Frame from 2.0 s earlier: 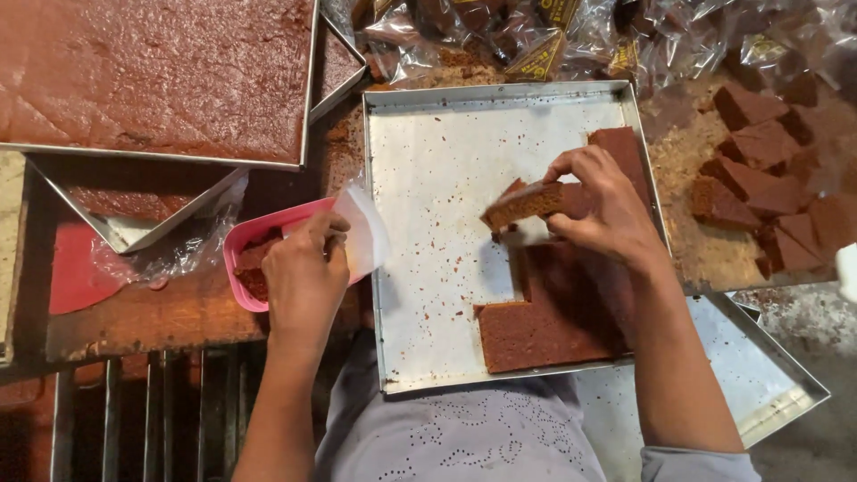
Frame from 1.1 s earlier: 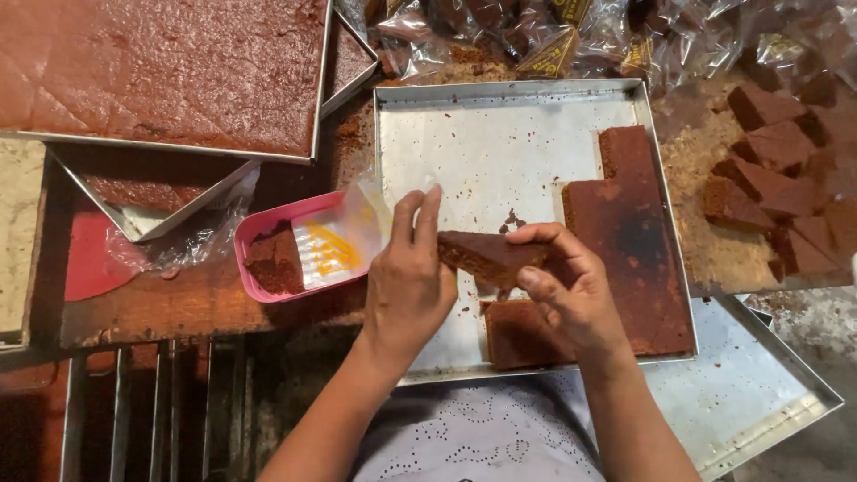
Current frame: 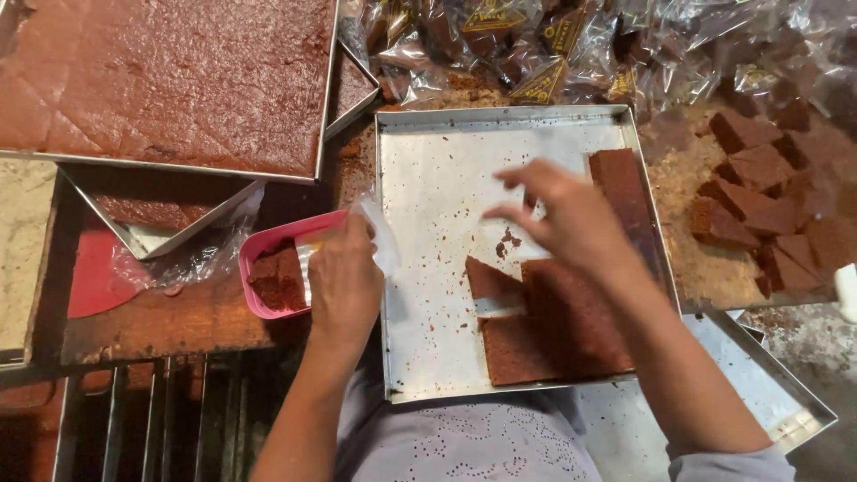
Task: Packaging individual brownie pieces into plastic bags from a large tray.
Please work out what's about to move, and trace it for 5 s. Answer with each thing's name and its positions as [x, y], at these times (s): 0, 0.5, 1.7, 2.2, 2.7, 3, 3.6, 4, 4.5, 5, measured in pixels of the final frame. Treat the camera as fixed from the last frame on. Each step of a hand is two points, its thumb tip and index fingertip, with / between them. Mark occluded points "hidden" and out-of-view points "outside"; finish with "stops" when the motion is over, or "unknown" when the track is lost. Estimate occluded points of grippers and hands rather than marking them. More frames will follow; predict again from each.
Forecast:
triangular brownie piece: hidden hidden [611, 170] [623, 137] [528, 256] [508, 282] [507, 268] [484, 239] [782, 22] hidden
clear plastic bag with yellow label: hidden hidden hidden [365, 244] [415, 248] [453, 236] [455, 235] [499, 239] [814, 28] hidden
left hand: [365, 256]/[366, 241] [384, 260]/[393, 226] [385, 250]/[357, 215] [348, 262]/[357, 244] [420, 264]/[450, 252] [444, 268]/[466, 247] [466, 289]/[491, 232] [527, 302]/[551, 289] [377, 260]/[360, 232] [353, 266]/[369, 257]
right hand: [495, 211]/[506, 181] [516, 271]/[524, 257] [648, 134]/[637, 100] [616, 174]/[637, 143] [572, 267]/[554, 239] [526, 298]/[526, 266] [503, 285]/[531, 266] [492, 288]/[488, 263] [788, 126]/[792, 119] [647, 192]/[644, 180]

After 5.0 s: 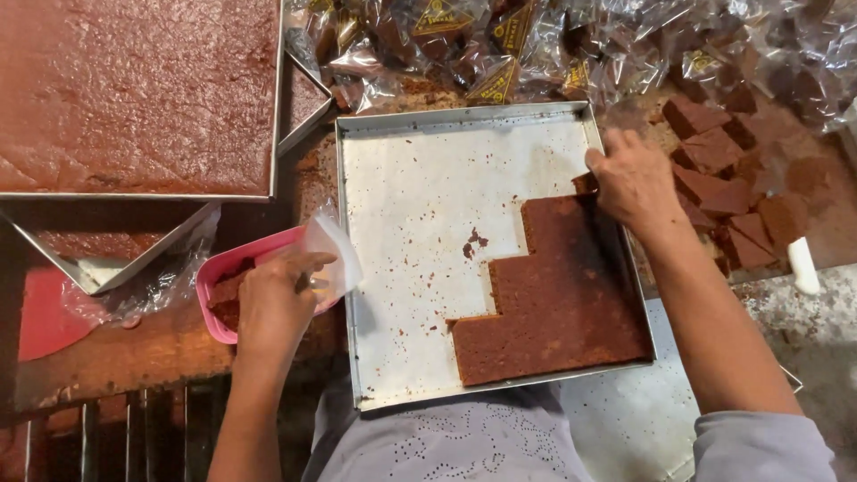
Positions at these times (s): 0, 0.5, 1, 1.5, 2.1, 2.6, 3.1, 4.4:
triangular brownie piece: [588, 182] [461, 285] [417, 235] [581, 179] hidden hidden hidden hidden
triangular brownie piece: hidden hidden hidden [532, 213] [537, 224] [558, 211] [499, 244] hidden
clear plastic bag with yellow label: [325, 261] [398, 209] [430, 228] [595, 171] hidden hidden hidden hidden
clear plastic bag with yellow label: hidden hidden hidden hidden [327, 258] [328, 252] [331, 218] hidden
left hand: [314, 277]/[329, 266] [415, 288]/[428, 227] [448, 311]/[466, 240] [365, 251]/[361, 225] [326, 268]/[317, 259] [312, 261]/[327, 243] [378, 273]/[389, 221] [337, 253]/[303, 222]
right hand: [604, 179]/[600, 167] [473, 306]/[481, 270] [455, 299]/[446, 255] [645, 189]/[611, 167] [552, 229]/[551, 194] [568, 226]/[578, 199] [505, 273]/[496, 218] [622, 165]/[627, 136]

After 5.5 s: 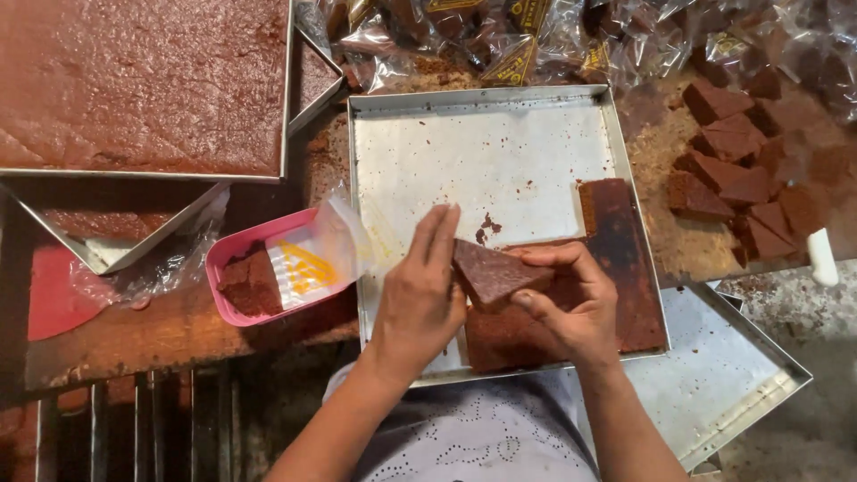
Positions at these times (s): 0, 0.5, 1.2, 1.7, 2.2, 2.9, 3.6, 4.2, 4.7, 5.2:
triangular brownie piece: [493, 272] [466, 225] hidden hidden hidden hidden hidden hidden hidden hidden
triangular brownie piece: [599, 202] [599, 202] [599, 202] [587, 196] [608, 198] [485, 225] [440, 207] hidden hidden hidden
triangular brownie piece: hidden hidden hidden hidden hidden hidden hidden [523, 265] [521, 223] [475, 234]
clear plastic bag with yellow label: [402, 228] [475, 224] hidden hidden hidden hidden hidden hidden hidden hidden
clear plastic bag with yellow label: hidden hidden hidden [342, 240] [342, 242] [359, 200] [453, 208] hidden hidden hidden
clear plastic bag with yellow label: hidden hidden hidden hidden hidden hidden hidden hidden [341, 244] [441, 164]
left hand: [442, 287]/[454, 209] [482, 291]/[515, 241] [346, 241]/[309, 199] [331, 256]/[328, 248] [331, 257]/[344, 240] [392, 259]/[399, 195] [480, 276]/[516, 229] [344, 253]/[338, 228] [326, 260]/[343, 237] [458, 293]/[474, 218]
right hand: [504, 295]/[528, 266] [488, 276]/[497, 259] [641, 152]/[662, 113] [566, 212]/[586, 176] [620, 186]/[614, 167] [521, 226]/[509, 207] [478, 286]/[470, 260] [537, 277]/[521, 237] [527, 248]/[538, 207] [474, 262]/[488, 231]

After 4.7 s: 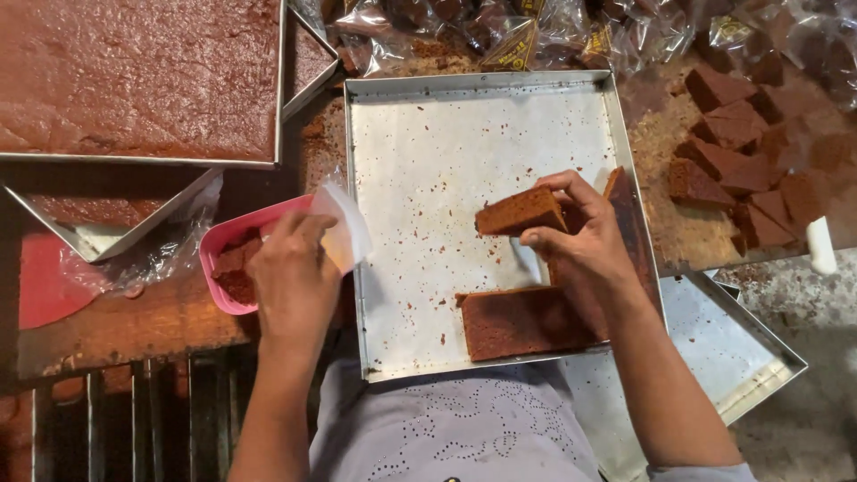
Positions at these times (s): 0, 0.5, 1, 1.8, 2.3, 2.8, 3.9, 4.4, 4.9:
triangular brownie piece: [521, 213] [474, 224] [496, 254] [445, 201] [577, 98] hidden hidden hidden hidden
triangular brownie piece: hidden [519, 216] [519, 216] [519, 216] [519, 216] [523, 214] [443, 226] hidden hidden
triangular brownie piece: hidden hidden hidden hidden hidden hidden hidden [479, 318] [477, 290]
clear plastic bag with yellow label: [337, 234] [439, 152] [377, 164] [446, 198] [630, 100] hidden hidden hidden hidden
clear plastic bag with yellow label: hidden hidden hidden hidden hidden [329, 230] [457, 224] [718, 69] hidden
left hand: [322, 251]/[338, 227] [456, 284]/[473, 207] [390, 226]/[412, 191] [465, 265]/[491, 214] [350, 223]/[326, 188] [339, 246]/[314, 241] [489, 295]/[527, 247] [350, 233]/[314, 190] [317, 242]/[329, 220]
right hand: [526, 238]/[538, 197] [473, 253]/[488, 221] [501, 279]/[521, 241] [480, 246]/[484, 234] [602, 168]/[602, 146] [523, 230]/[532, 205] [461, 265]/[468, 239] [656, 164]/[643, 137] [491, 307]/[500, 282]

